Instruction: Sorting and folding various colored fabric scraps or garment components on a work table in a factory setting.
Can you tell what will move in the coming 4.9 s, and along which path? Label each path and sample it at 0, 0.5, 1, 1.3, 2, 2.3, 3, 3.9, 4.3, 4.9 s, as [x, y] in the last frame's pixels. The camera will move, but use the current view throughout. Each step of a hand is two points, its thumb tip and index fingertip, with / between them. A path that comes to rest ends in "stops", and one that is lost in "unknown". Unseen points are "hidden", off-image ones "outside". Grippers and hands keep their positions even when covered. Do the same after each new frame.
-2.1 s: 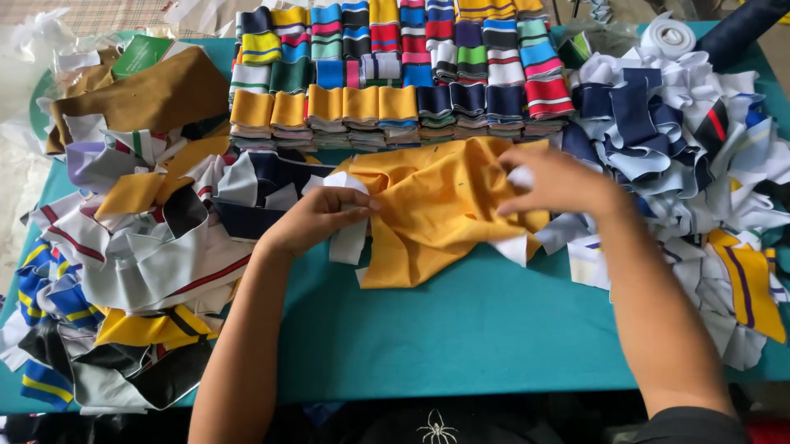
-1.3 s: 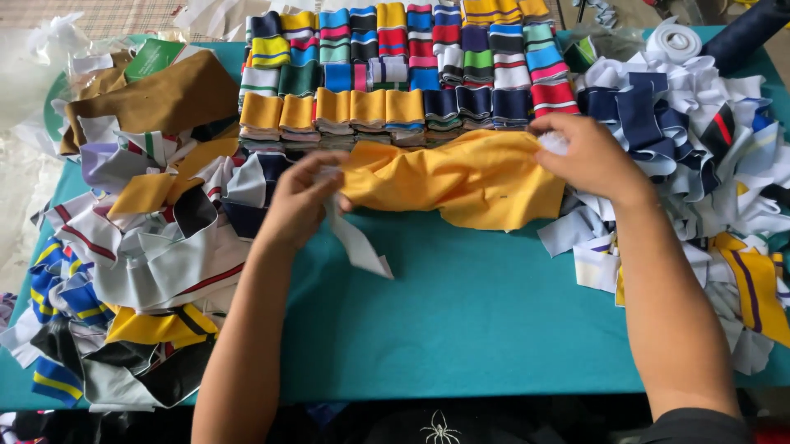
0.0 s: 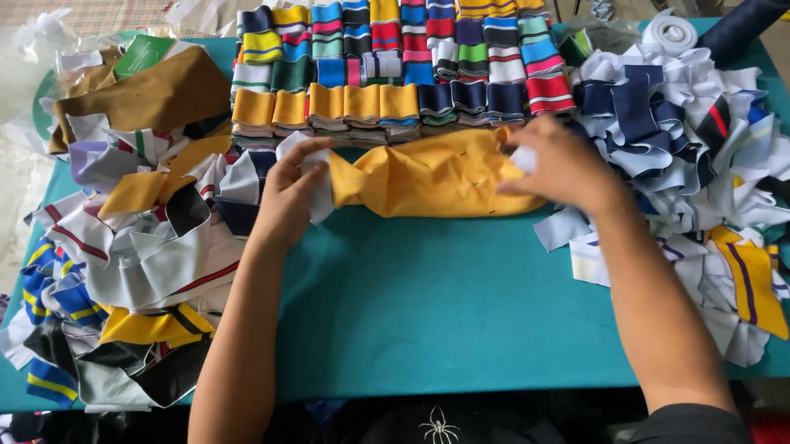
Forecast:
yellow fabric piece with white edges: [434, 176] [440, 168] [462, 175] [413, 133] [415, 196] [383, 139] [414, 139] [467, 155] stops
thread snips with white-wrapped handle: [521, 157] [574, 113] [584, 122] [575, 105] [564, 176] [563, 99] [586, 99] [447, 192] [464, 171] [432, 205]
left hand: [321, 166]/[326, 141] [309, 160]/[316, 143] [337, 171]/[345, 146] [262, 126]/[252, 127] [266, 183]/[252, 173] [188, 149]/[182, 144] [262, 152]/[244, 128] [373, 143]/[379, 127] [413, 164]/[407, 128] [393, 155]/[374, 101]
right hand: [502, 190]/[512, 147] [556, 114]/[541, 102] [542, 157]/[548, 122] [551, 106]/[555, 106] [541, 215]/[543, 186] [564, 125]/[540, 111] [569, 112]/[565, 96] [420, 203]/[421, 196] [439, 172]/[444, 165] [422, 177]/[413, 203]

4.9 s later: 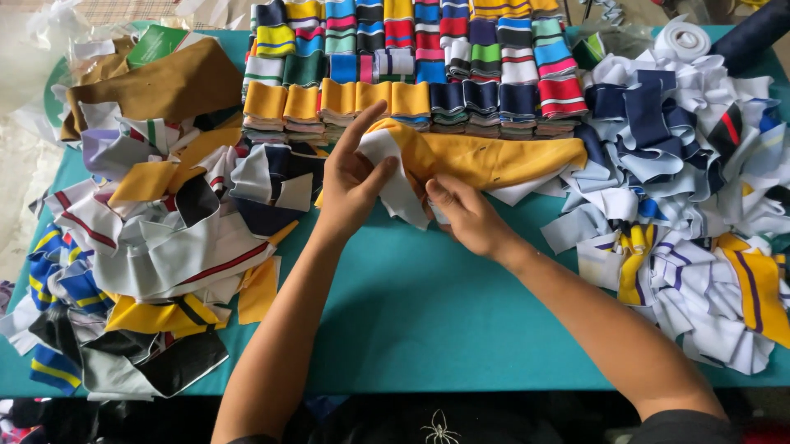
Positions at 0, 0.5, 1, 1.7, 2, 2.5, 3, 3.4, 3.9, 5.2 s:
thread snips with white-wrapped handle: [436, 207] [442, 204] [446, 198] [445, 200] [446, 201] [447, 197] stops
left hand: [399, 157]/[382, 102] [422, 177]/[408, 116] [434, 191]/[425, 127] [439, 193]/[428, 128] [416, 168]/[408, 129] [430, 181]/[412, 122] [427, 182]/[409, 118] [428, 182]/[410, 119] [428, 182]/[411, 119] [440, 199]/[429, 127]
right hand: [427, 179]/[417, 205] [435, 158]/[439, 212] [442, 162]/[449, 214] [441, 167]/[450, 218] [441, 161]/[447, 213] [443, 157]/[452, 215] [445, 161]/[452, 214] [446, 162]/[451, 212] [450, 163]/[444, 209] [450, 159]/[450, 208]

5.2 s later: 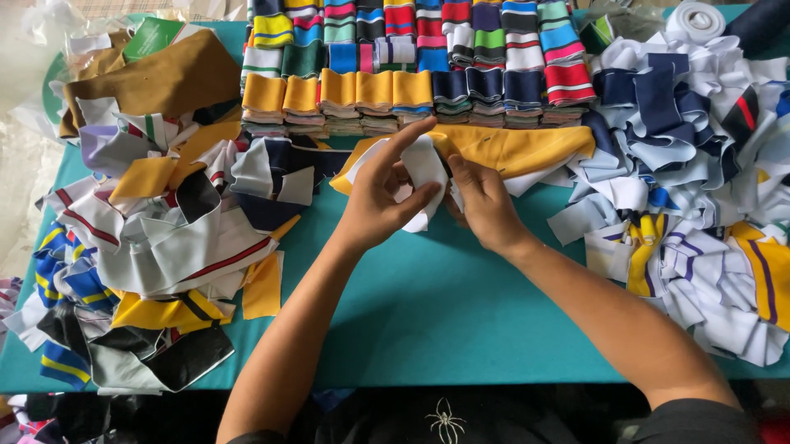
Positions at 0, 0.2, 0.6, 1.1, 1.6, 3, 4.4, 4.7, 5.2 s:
yellow fabric piece with white edges: [491, 147] [490, 147] [490, 146] [493, 146] [492, 147] [456, 184] [531, 175] stops
thread snips with white-wrapped handle: [453, 185] [453, 184] [455, 182] [455, 179] [451, 174] [587, 160] [434, 196] [444, 193] [444, 191]
left hand: [442, 190]/[429, 117] [442, 191]/[432, 115] [442, 192]/[429, 113] [442, 193]/[432, 116] [437, 187]/[424, 113] [338, 165]/[341, 133] [412, 171]/[404, 94] [428, 174]/[416, 99] [428, 172]/[408, 97]
right hand: [452, 149]/[452, 199] [455, 148]/[455, 204] [458, 145]/[451, 203] [455, 148]/[457, 200] [459, 148]/[455, 198] [569, 167]/[568, 142] [437, 159]/[431, 209] [447, 160]/[443, 205] [446, 160]/[445, 203]

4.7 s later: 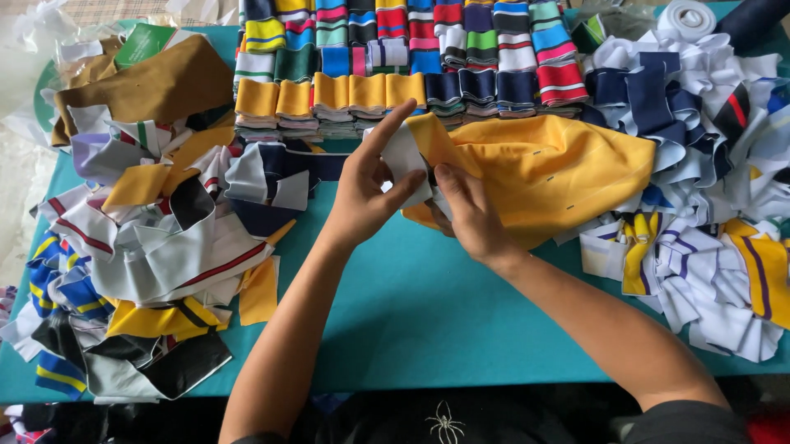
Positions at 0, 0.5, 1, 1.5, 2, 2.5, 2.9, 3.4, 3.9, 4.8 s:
yellow fabric piece with white edges: [525, 175] [523, 174] [524, 173] [526, 173] [528, 175] [528, 174] [508, 165] [473, 182] [442, 161] [493, 184]
thread snips with white-wrapped handle: [438, 195] [438, 193] [443, 190] [443, 187] [444, 186] [445, 185] [492, 184] [561, 164] [620, 161] [619, 122]
left hand: [422, 176]/[407, 101] [421, 174]/[399, 99] [432, 184]/[413, 105] [433, 188]/[420, 105] [436, 195]/[423, 107] [438, 199]/[426, 106] [378, 144]/[380, 127] [333, 136]/[342, 118] [303, 149]/[298, 113] [343, 199]/[360, 159]
right hand: [440, 161]/[437, 206] [439, 162]/[439, 205] [446, 151]/[441, 190] [446, 150]/[443, 195] [445, 149]/[448, 198] [450, 145]/[443, 189] [461, 195]/[473, 176] [543, 178]/[552, 152] [589, 175]/[594, 166] [590, 123]/[609, 104]

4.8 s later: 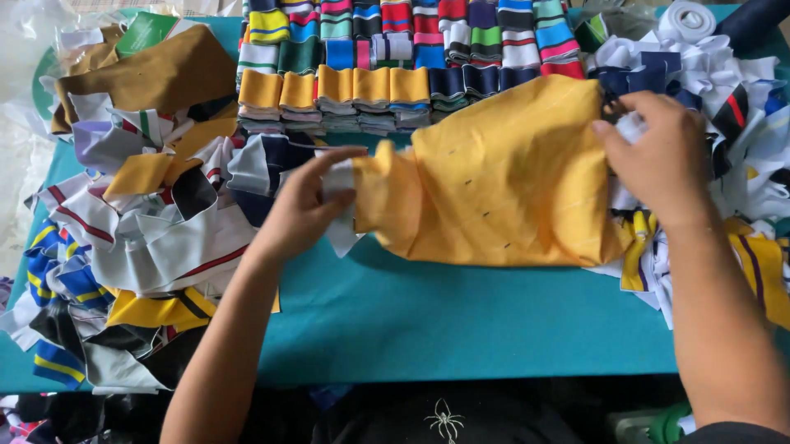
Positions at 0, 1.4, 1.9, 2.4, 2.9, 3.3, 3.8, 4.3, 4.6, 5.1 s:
yellow fabric piece with white edges: [500, 183] [534, 180] [540, 178] [536, 177] [539, 177] [543, 177] [545, 177] stops
thread snips with white-wrapped handle: [626, 123] [454, 159] [457, 164] [456, 166] [459, 168] [464, 170] [463, 167] [464, 170] [471, 172] [475, 171]
white fabric strip: hidden [422, 125] [428, 132] [424, 135] [422, 130] [427, 126] [424, 121] [427, 122] [438, 125] [446, 130]
left hand: [350, 195]/[368, 154] [429, 143]/[439, 59] [439, 127]/[416, 60] [428, 136]/[444, 88] [439, 129]/[437, 89] [445, 134]/[433, 73] [443, 135]/[429, 67] [448, 142]/[437, 72] [459, 151]/[450, 82] [464, 162]/[454, 86]
right hand: [597, 124]/[616, 105] [463, 136]/[440, 172] [465, 135]/[445, 171] [460, 132]/[449, 181] [470, 139]/[440, 170] [470, 145]/[454, 178] [467, 143]/[456, 177] [469, 145]/[459, 181] [476, 145]/[461, 178] [483, 141]/[473, 178]

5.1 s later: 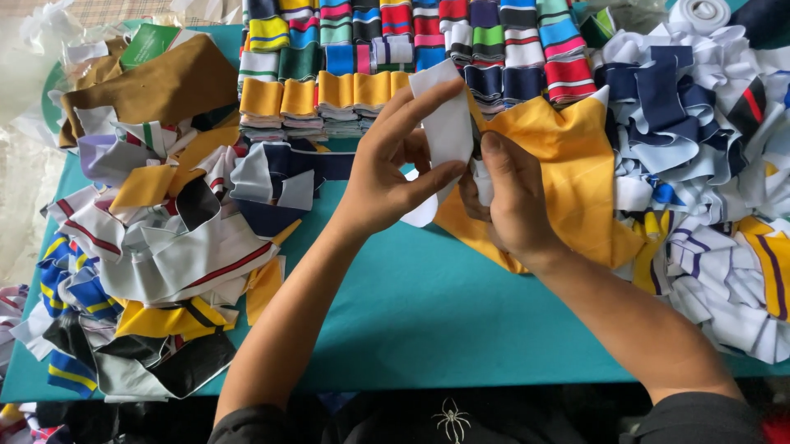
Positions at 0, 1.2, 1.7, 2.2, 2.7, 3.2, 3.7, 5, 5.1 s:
yellow fabric piece with white edges: [555, 179] [566, 179] [572, 179] [581, 180] [592, 186] [592, 186] [597, 187] [517, 214] [517, 214]
thread snips with white-wrapped handle: [479, 170] [490, 170] [498, 166] [507, 159] [520, 153] [516, 148] [520, 151] [534, 122] [567, 86]
white fabric strip: [447, 130] [460, 140] [468, 145] [475, 148] [488, 155] [487, 158] [486, 158] [482, 127] [503, 130]
left hand: [467, 161]/[454, 83] [480, 181]/[469, 96] [487, 188]/[479, 103] [487, 194]/[487, 112] [496, 201]/[500, 123] [497, 201]/[499, 123] [492, 200]/[496, 122] [488, 195]/[461, 79] [489, 229]/[493, 155]
right hand: [487, 139]/[477, 177] [499, 134]/[490, 173] [508, 130]/[492, 173] [523, 121]/[512, 171] [542, 115]/[524, 167] [529, 120]/[518, 165] [529, 113]/[518, 167] [496, 123]/[506, 130] [529, 83]/[540, 97]

